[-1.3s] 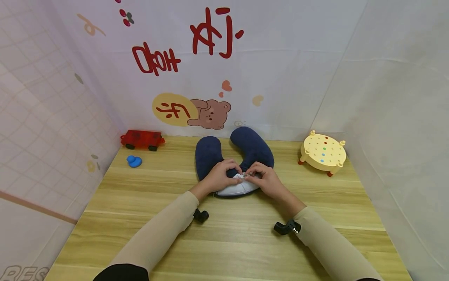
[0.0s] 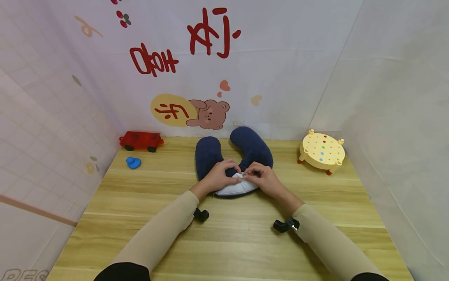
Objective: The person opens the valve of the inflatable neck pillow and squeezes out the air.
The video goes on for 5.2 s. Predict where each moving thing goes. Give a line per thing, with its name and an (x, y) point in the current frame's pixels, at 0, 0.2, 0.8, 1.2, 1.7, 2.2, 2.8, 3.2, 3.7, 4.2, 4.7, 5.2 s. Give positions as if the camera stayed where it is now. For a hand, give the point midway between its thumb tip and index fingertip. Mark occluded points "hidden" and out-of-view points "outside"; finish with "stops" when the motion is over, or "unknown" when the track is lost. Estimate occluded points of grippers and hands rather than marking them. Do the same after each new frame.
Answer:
left hand: (242, 178) (242, 178) (241, 178) (241, 179) (241, 179) (241, 179) (241, 179) (241, 179) (241, 180) (241, 180) (241, 180) (221, 150)

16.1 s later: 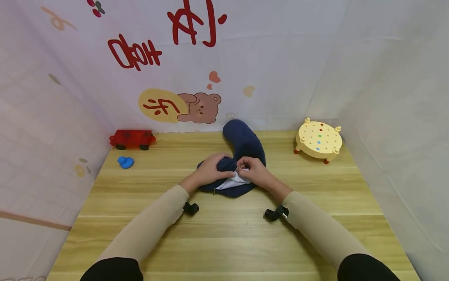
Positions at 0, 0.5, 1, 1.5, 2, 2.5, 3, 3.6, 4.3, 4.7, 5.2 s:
left hand: (234, 167) (233, 170) (233, 171) (232, 171) (232, 171) (232, 171) (232, 171) (241, 137) (255, 138) (252, 138) (255, 143)

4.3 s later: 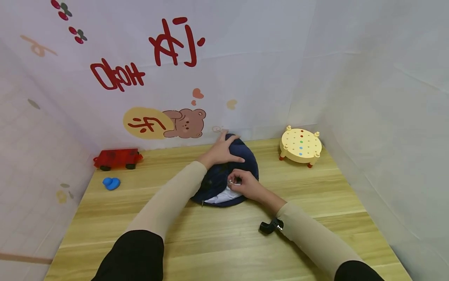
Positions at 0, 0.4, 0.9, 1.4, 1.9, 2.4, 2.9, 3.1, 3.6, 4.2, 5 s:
left hand: (242, 148) (238, 148) (242, 152) (241, 151) (241, 153) (238, 154) (231, 154) (226, 156) (219, 166) (227, 179) (222, 183)

